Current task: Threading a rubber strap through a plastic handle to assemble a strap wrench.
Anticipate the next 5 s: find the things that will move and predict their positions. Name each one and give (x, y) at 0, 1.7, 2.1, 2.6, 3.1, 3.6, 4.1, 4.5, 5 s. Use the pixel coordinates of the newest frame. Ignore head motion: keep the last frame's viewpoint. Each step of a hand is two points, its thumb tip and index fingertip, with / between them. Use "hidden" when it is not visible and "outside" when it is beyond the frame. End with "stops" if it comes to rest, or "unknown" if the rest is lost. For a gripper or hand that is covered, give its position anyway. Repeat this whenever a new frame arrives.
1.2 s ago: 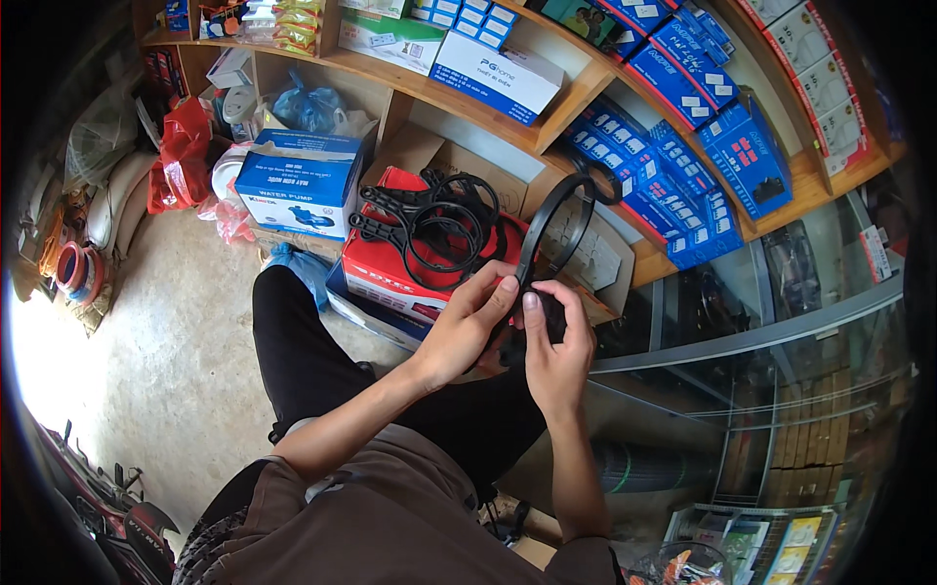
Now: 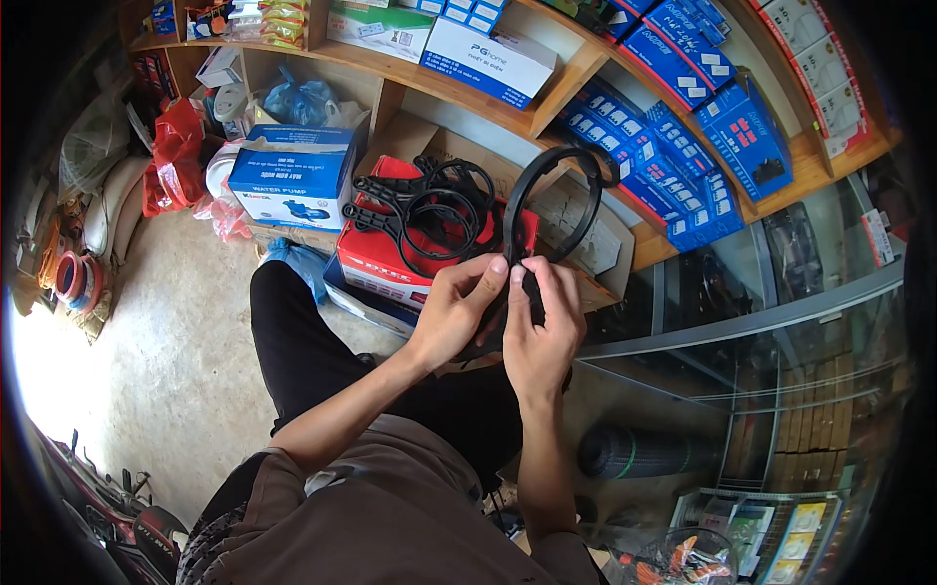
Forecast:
black plastic ring wrench: (524, 257) (501, 265) (498, 277) (497, 270) (505, 268) (515, 275) (505, 256) (507, 256) (485, 245)
black cloth glove: (533, 300) (518, 310) (575, 310) (517, 323) (524, 316) (528, 322) (552, 311) (520, 307) (539, 302)
left hand: (503, 262)/(522, 279) (485, 262)/(505, 311) (465, 265)/(507, 288) (471, 274)/(500, 311) (480, 273)/(503, 314) (498, 278)/(513, 311) (485, 253)/(504, 302) (491, 254)/(505, 294) (447, 234)/(487, 269)
right hand: (519, 273)/(529, 258) (513, 308)/(519, 282) (580, 280)/(595, 264) (499, 315)/(516, 285) (508, 298)/(523, 275) (511, 310)/(520, 292) (531, 278)/(533, 272) (506, 284)/(511, 271) (512, 279)/(523, 268)

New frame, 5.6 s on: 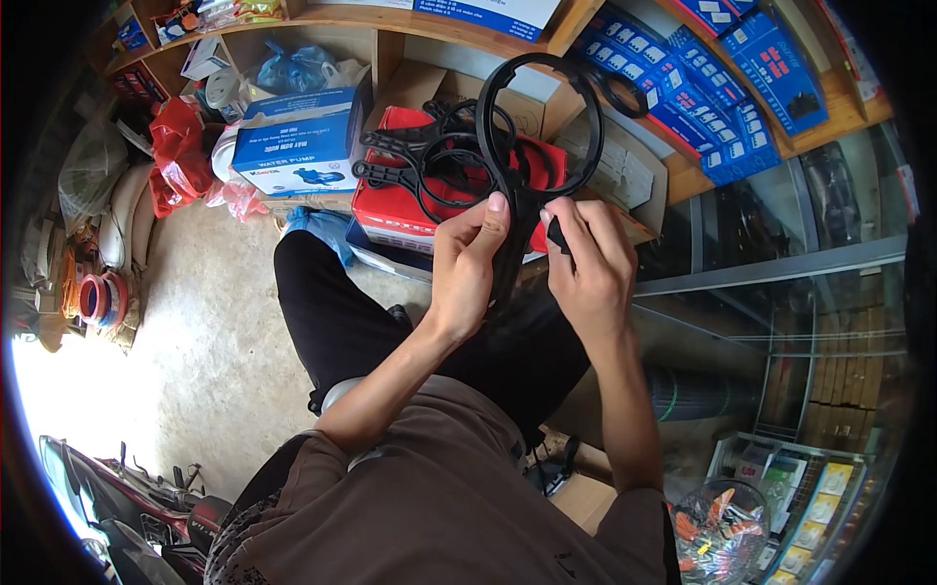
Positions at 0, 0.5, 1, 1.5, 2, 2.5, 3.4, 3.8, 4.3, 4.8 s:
black plastic ring wrench: (521, 195) (524, 198) (526, 219) (528, 229) (529, 221) (526, 220) (509, 223) (507, 221) (524, 226) (522, 212)
black cloth glove: (558, 241) (568, 255) (580, 261) (599, 294) (575, 291) (554, 283) (596, 260) (563, 277) (558, 271) (548, 267)
left hand: (494, 195)/(529, 233) (477, 186)/(527, 223) (546, 253)/(546, 252) (476, 219)/(533, 267) (482, 221)/(539, 254) (492, 223)/(536, 262) (465, 221)/(525, 243) (450, 216)/(522, 236) (485, 231)/(530, 248) (493, 222)/(533, 256)
right hand: (555, 231)/(556, 203) (571, 220)/(573, 216) (557, 252)/(572, 228) (610, 264)/(624, 246) (561, 279)/(559, 240) (548, 273)/(534, 244) (593, 226)/(598, 206) (536, 274)/(551, 229) (539, 252)/(543, 228) (533, 249)/(530, 227)

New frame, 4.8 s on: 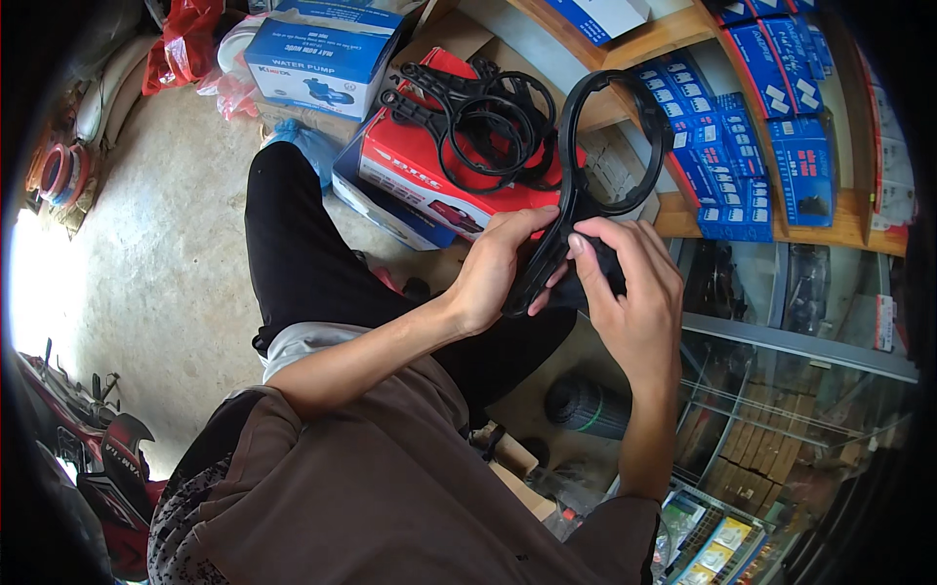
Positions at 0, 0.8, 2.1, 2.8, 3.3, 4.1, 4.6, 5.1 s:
black plastic ring wrench: (578, 206) (582, 198) (592, 213) (583, 235) (589, 265) (523, 209) (520, 195) (540, 223)
black cloth glove: (591, 269) (599, 266) (611, 271) (604, 295) (675, 241) (624, 263) (556, 272) (561, 294)
left hand: (547, 204)/(572, 252) (537, 198)/(572, 239) (563, 230)/(583, 274) (539, 234)/(565, 275) (564, 281)/(588, 268) (553, 229)/(544, 221) (558, 219)/(545, 223) (575, 259)/(564, 255)
right hand: (581, 246)/(589, 225) (597, 237)/(605, 213) (592, 225)/(603, 213) (591, 272)/(614, 250) (661, 211)/(678, 196) (627, 233)/(633, 215) (543, 254)/(568, 226) (577, 250)/(583, 244)

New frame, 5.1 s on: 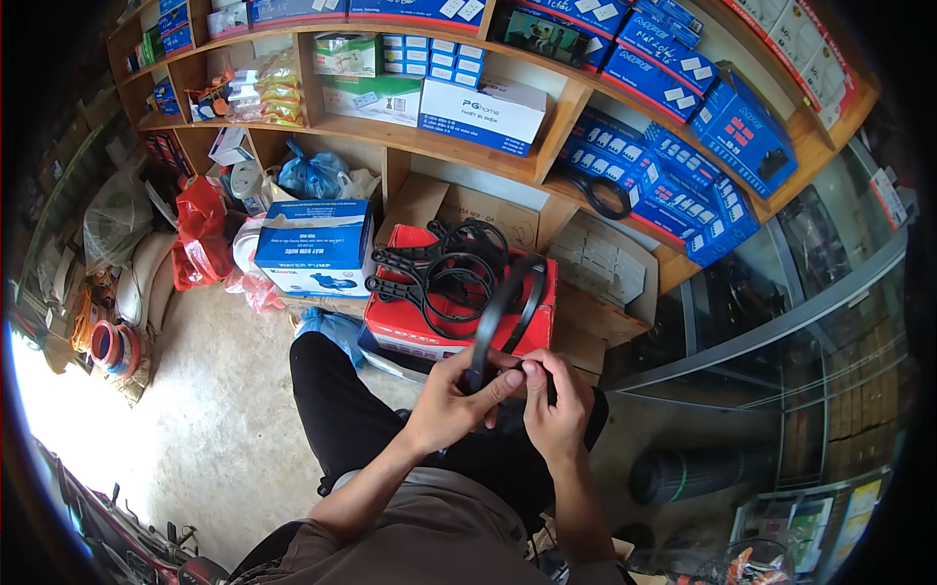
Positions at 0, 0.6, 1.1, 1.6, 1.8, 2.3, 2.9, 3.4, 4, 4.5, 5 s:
black plastic ring wrench: (483, 355) (479, 360) (458, 349) (482, 394) (481, 393) (477, 376) (486, 367) (486, 362) (486, 347) (479, 387) (478, 393)
black cloth glove: (524, 401) (525, 406) (504, 395) (552, 321) (532, 325) (514, 345) (512, 344) (516, 336) (522, 331) (537, 379) (542, 368)
left hand: (517, 372)/(516, 371) (510, 375)/(513, 378) (492, 352)/(495, 366) (446, 350)/(467, 311) (457, 355)/(471, 313) (473, 359)/(481, 318) (487, 364)/(492, 321) (494, 368)/(485, 323) (496, 355)/(484, 313) (453, 351)/(478, 318) (452, 358)/(481, 319)
right hand: (525, 362)/(529, 356) (516, 381)/(520, 365) (507, 369)/(510, 354) (521, 300)/(527, 282) (506, 301)/(508, 286) (501, 301)/(500, 288) (509, 300)/(511, 290) (507, 302)/(512, 291) (511, 290)/(512, 288) (558, 301)/(540, 299) (546, 317)/(551, 308)

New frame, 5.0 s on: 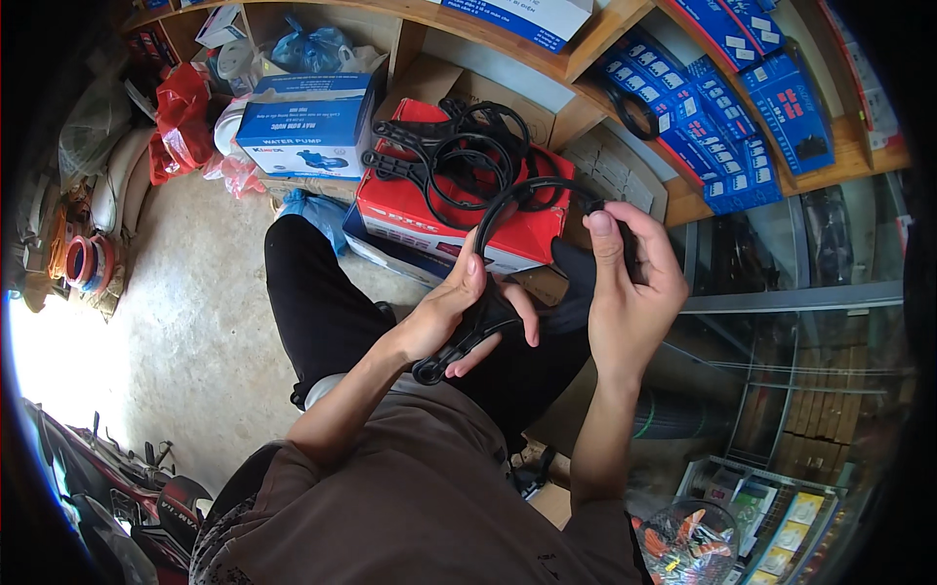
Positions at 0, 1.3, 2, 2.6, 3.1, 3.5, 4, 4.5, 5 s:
black plastic ring wrench: (498, 295) (518, 268) (524, 250) (527, 261) (543, 258) (491, 259) (486, 260) (488, 264) (491, 266)
black cloth glove: (580, 275) (568, 249) (526, 288) (567, 268) (565, 283) (624, 287) (594, 283) (595, 279) (582, 283)
left hand: (472, 247)/(505, 207) (515, 255)/(526, 225) (513, 254)/(527, 227) (517, 265)/(531, 236) (531, 265)/(548, 228) (435, 195)/(520, 199) (516, 251)/(543, 240) (468, 218)/(542, 246) (440, 207)/(543, 242)
right hand: (596, 216)/(600, 206) (548, 216)/(560, 207) (533, 244)/(538, 228) (550, 235)/(556, 219) (576, 232)/(579, 217) (676, 244)/(678, 234) (590, 250)/(601, 232) (598, 248)/(608, 234) (596, 244)/(610, 226)

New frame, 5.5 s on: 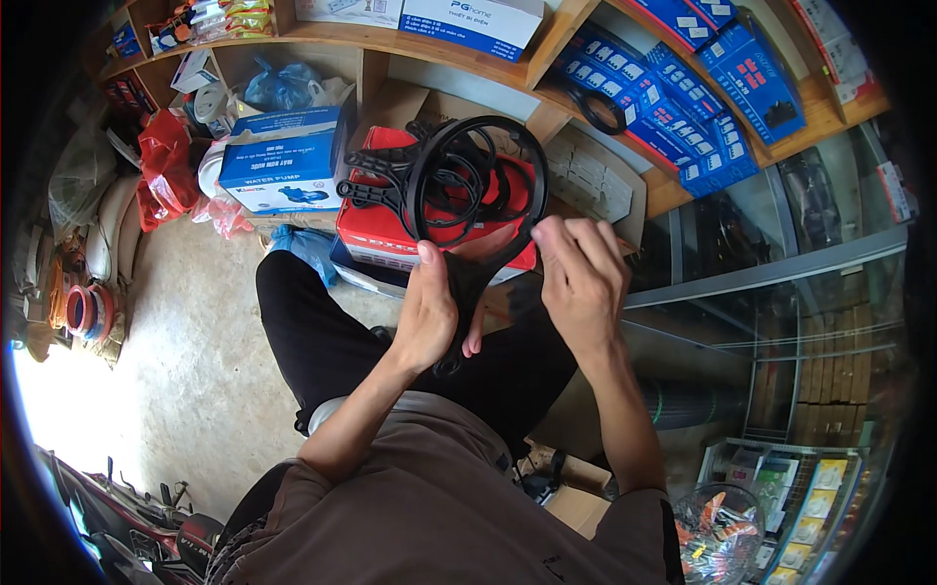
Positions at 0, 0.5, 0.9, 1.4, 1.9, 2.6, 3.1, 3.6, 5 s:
black plastic ring wrench: (466, 268) (478, 265) (481, 247) (468, 250) (463, 250) (463, 252) (431, 240) (444, 245) (441, 247)
black cloth glove: (529, 291) (526, 277) (572, 253) (547, 267) (565, 281) (531, 259) (511, 290) (530, 293) (530, 246)
left hand: (415, 230)/(504, 232) (445, 238)/(512, 233) (431, 209)/(502, 209) (409, 211)/(491, 209) (401, 212)/(490, 209) (414, 224)/(484, 215) (489, 238)/(465, 214) (510, 260)/(485, 226) (445, 246)/(483, 209)
right hand: (543, 234)/(545, 225) (545, 214)/(549, 207) (580, 207)/(583, 203) (566, 216)/(569, 209) (581, 207)/(584, 201) (531, 209)/(538, 204) (504, 264)/(511, 237) (514, 276)/(521, 254) (518, 204)/(526, 197)

